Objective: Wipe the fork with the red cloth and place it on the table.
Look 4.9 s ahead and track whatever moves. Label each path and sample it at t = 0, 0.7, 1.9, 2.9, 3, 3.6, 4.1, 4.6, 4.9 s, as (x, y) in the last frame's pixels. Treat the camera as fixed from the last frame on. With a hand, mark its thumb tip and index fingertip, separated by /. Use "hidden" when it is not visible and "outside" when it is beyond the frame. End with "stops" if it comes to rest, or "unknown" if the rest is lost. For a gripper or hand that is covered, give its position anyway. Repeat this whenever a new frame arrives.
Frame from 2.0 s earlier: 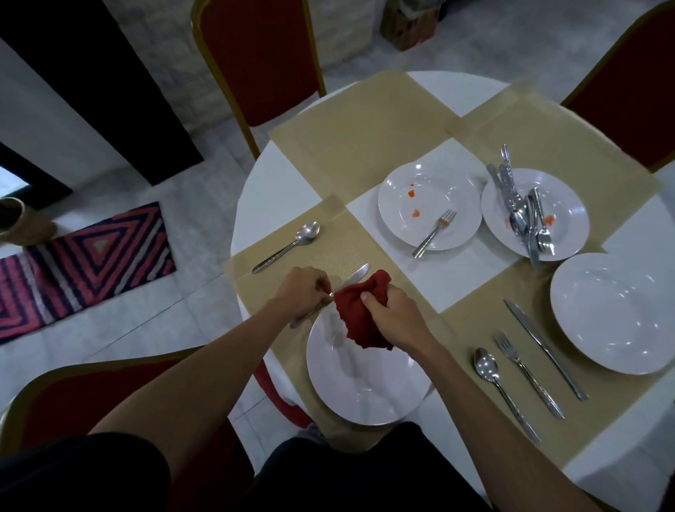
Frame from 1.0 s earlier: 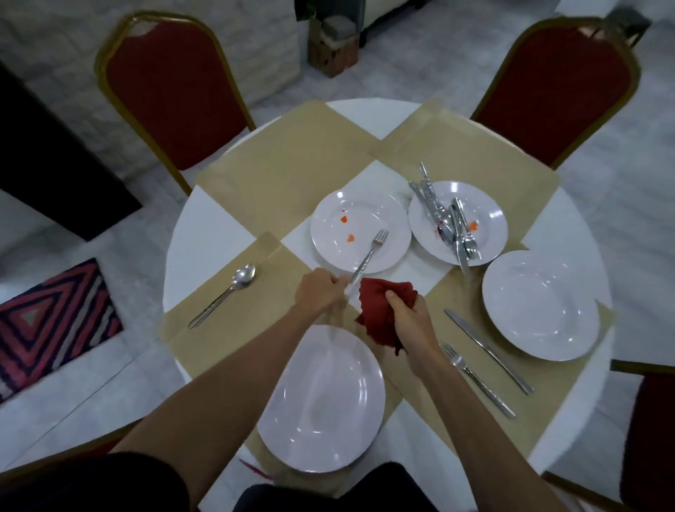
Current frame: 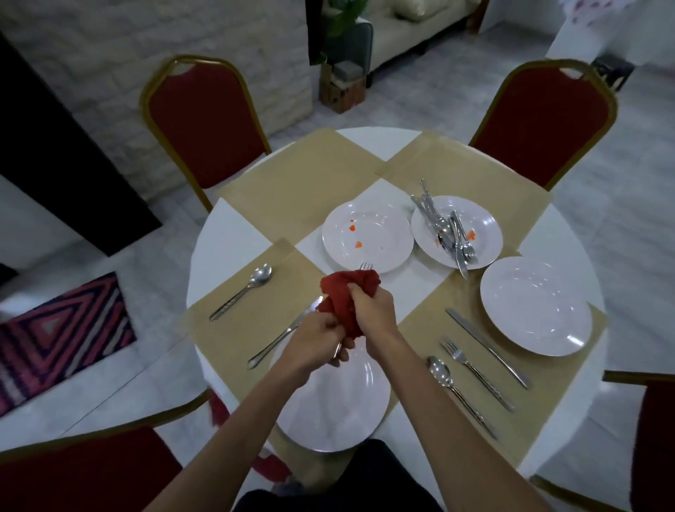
red cloth: (346, 296) (348, 313) (354, 319) (342, 323) (359, 308) (310, 354) (288, 349) (295, 367) (295, 354)
silver fork: (352, 307) (330, 337) (330, 319) (324, 350) (327, 342) (283, 322) (262, 301) (245, 298) (262, 318)
left hand: (341, 332)/(352, 338) (322, 349)/(328, 362) (319, 345)/(330, 357) (322, 357)/(325, 373) (313, 358)/(312, 375) (276, 310)/(285, 323) (252, 284)/(254, 295) (249, 299)/(246, 307) (261, 328)/(256, 323)
right hand: (352, 290)/(345, 291) (353, 291)/(348, 298) (367, 290)/(350, 307) (338, 297)/(336, 313) (367, 280)/(363, 295) (290, 319)/(287, 332) (267, 316)/(269, 326) (273, 344)/(278, 353) (273, 331)/(278, 338)

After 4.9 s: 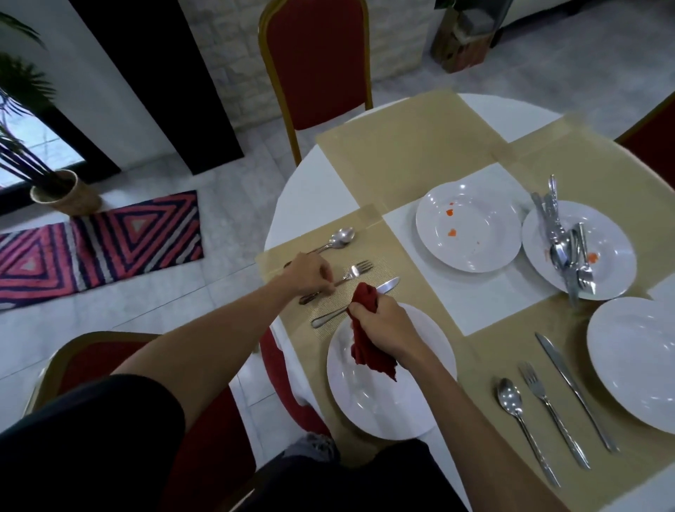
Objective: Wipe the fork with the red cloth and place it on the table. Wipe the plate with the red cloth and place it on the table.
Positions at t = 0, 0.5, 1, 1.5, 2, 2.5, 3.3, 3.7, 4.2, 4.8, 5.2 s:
red cloth: (369, 333) (373, 333) (391, 332) (470, 298) (523, 270) (460, 265) (394, 321) (433, 264) (424, 272) (424, 307) (409, 324)
silver fork: (336, 282) (334, 278) (334, 278) (322, 284) (309, 290) stops
white plate: (469, 226) (469, 226) (469, 226) (470, 226) (454, 237) (430, 274) (420, 278) (415, 294) (416, 307) (406, 281) (400, 284)
left hand: (334, 292)/(329, 286) (332, 288)/(328, 281) (334, 271)/(335, 270) (428, 241)/(424, 250) (422, 220)/(414, 217) (374, 234)/(388, 240) (348, 238)/(369, 245) (348, 241)/(369, 257) (352, 241)/(373, 251) (338, 219)/(348, 250) (336, 223)/(343, 257)
right hand: (353, 303)/(355, 310) (359, 300)/(359, 312) (382, 299)/(380, 309) (494, 279)/(462, 286) (542, 252)/(526, 253) (463, 260)/(477, 253) (389, 333)/(382, 317) (449, 270)/(461, 256) (443, 280)/(435, 262) (441, 322)/(425, 317) (427, 350)/(405, 319)

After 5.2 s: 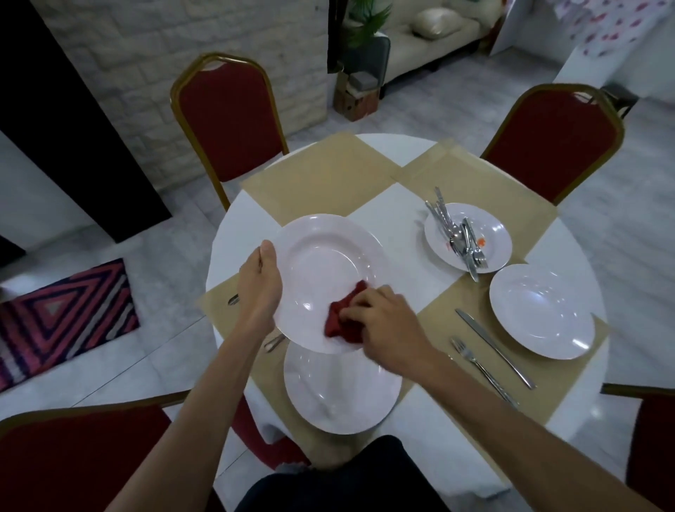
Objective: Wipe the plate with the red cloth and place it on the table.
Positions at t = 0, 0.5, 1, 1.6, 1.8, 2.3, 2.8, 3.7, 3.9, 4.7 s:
red cloth: (344, 315) (366, 261) (361, 253) (328, 322) (358, 265) (391, 263) (374, 258) (413, 279) (413, 276) (442, 319)
white plate: (329, 283) (356, 290) (364, 286) (351, 293) (365, 306) (360, 304) (377, 340) (354, 256) (368, 331) (396, 276)
left hand: (263, 241)/(276, 270) (287, 250)/(307, 266) (302, 239)/(319, 260) (290, 245)/(305, 267) (303, 256)/(320, 267) (311, 261)/(314, 262) (355, 291)/(362, 266) (322, 274)/(305, 258) (344, 286)/(345, 279) (365, 287)/(351, 271)
right hand: (361, 332)/(341, 312) (373, 283)/(376, 248) (350, 270)/(352, 250) (350, 337)/(344, 343) (380, 282)/(367, 275) (397, 249)/(400, 242) (366, 283)/(360, 244) (388, 279)/(398, 283) (399, 295)/(415, 282) (417, 304)/(424, 314)

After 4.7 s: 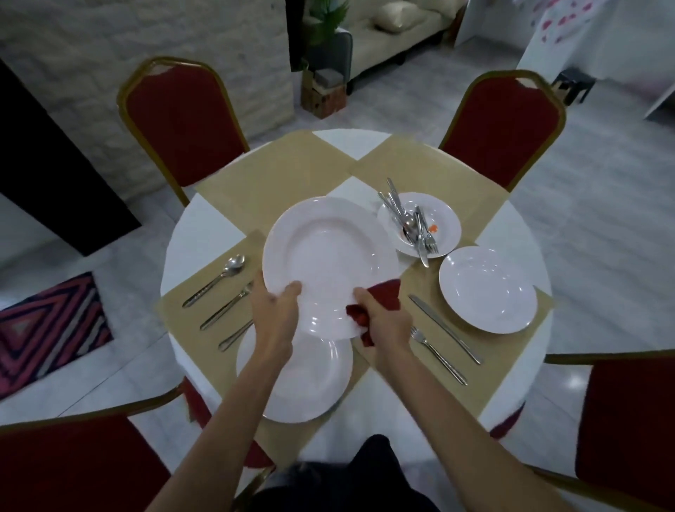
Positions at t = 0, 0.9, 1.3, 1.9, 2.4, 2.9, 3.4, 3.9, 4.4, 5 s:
red cloth: (378, 305) (351, 320) (337, 233) (282, 196) (282, 197) (236, 198) (241, 205) (262, 199) (285, 190) (290, 185)
white plate: (330, 267) (319, 272) (292, 223) (254, 189) stops
left hand: (297, 280)/(285, 265) (268, 269)/(266, 262) (255, 245)/(260, 258) (215, 204)/(223, 208) (212, 203)/(219, 204) (215, 203)/(223, 207) (214, 206)/(222, 209) (212, 206)/(219, 210) stops
right hand: (353, 293)/(361, 302) (333, 308)/(339, 315) (326, 229)/(328, 232) (276, 193)/(277, 194) (277, 190)/(277, 195) (233, 185)/(237, 186) (244, 205)/(240, 203) (264, 193)/(257, 190) (287, 182)/(294, 179) (294, 176)/(298, 170)

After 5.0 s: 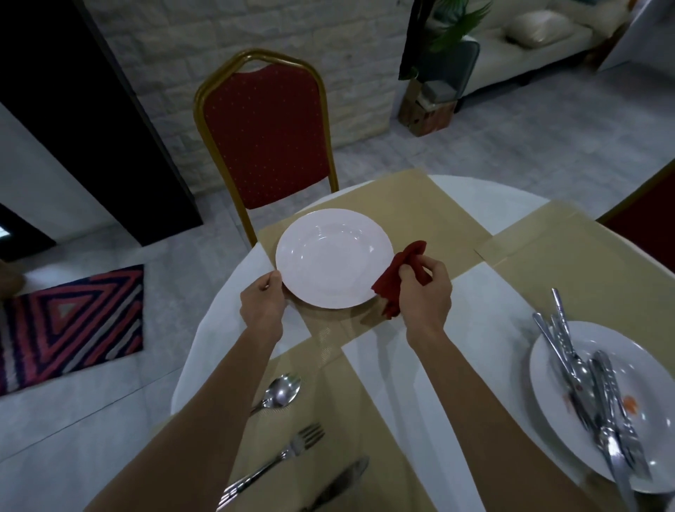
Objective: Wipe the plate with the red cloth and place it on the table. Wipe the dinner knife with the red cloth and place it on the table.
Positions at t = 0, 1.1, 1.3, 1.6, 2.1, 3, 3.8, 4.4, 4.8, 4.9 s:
red cloth: (400, 277) outside outside outside outside outside outside outside outside outside
silver dinner knife: (610, 435) (610, 435) (610, 435) (610, 435) (610, 439) outside outside outside outside outside
left hand: (275, 272)/(284, 278) (621, 436)/(627, 443) (637, 444)/(642, 463) (629, 428)/(611, 422) (626, 412)/(608, 398) outside outside outside outside outside
right hand: (410, 265)/(417, 255) outside outside outside outside outside outside outside outside outside

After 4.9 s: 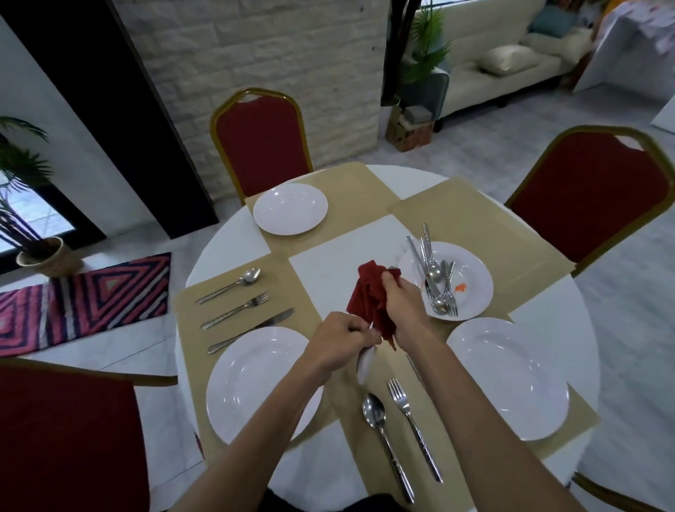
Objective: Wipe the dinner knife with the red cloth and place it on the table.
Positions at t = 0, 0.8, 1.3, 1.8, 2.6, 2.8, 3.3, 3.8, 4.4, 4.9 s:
red cloth: (371, 298) (402, 292) (391, 301) (369, 352) (356, 327) (366, 290) (373, 218) (374, 202) (360, 208) (357, 216)
silver dinner knife: (372, 327) (376, 332) (384, 327) (356, 299) (319, 273) (341, 244) (355, 197) (357, 190) (347, 197) (338, 198)
left hand: (380, 336)/(373, 350) (379, 342)/(374, 352) (389, 335)/(389, 350) (364, 305)/(368, 319) (323, 252)/(319, 263) (343, 227)/(342, 237) (355, 190)/(355, 195) (361, 191)/(359, 195) (344, 185)/(341, 186) (345, 194)/(333, 186)
right hand: (381, 275)/(370, 283) (406, 262)/(394, 278) (395, 271)/(387, 286) (369, 320)/(357, 327) (345, 303)/(346, 317) (358, 261)/(353, 276) (366, 207)/(370, 212) (367, 194)/(376, 194) (354, 200)/(356, 201) (344, 200)/(356, 212)

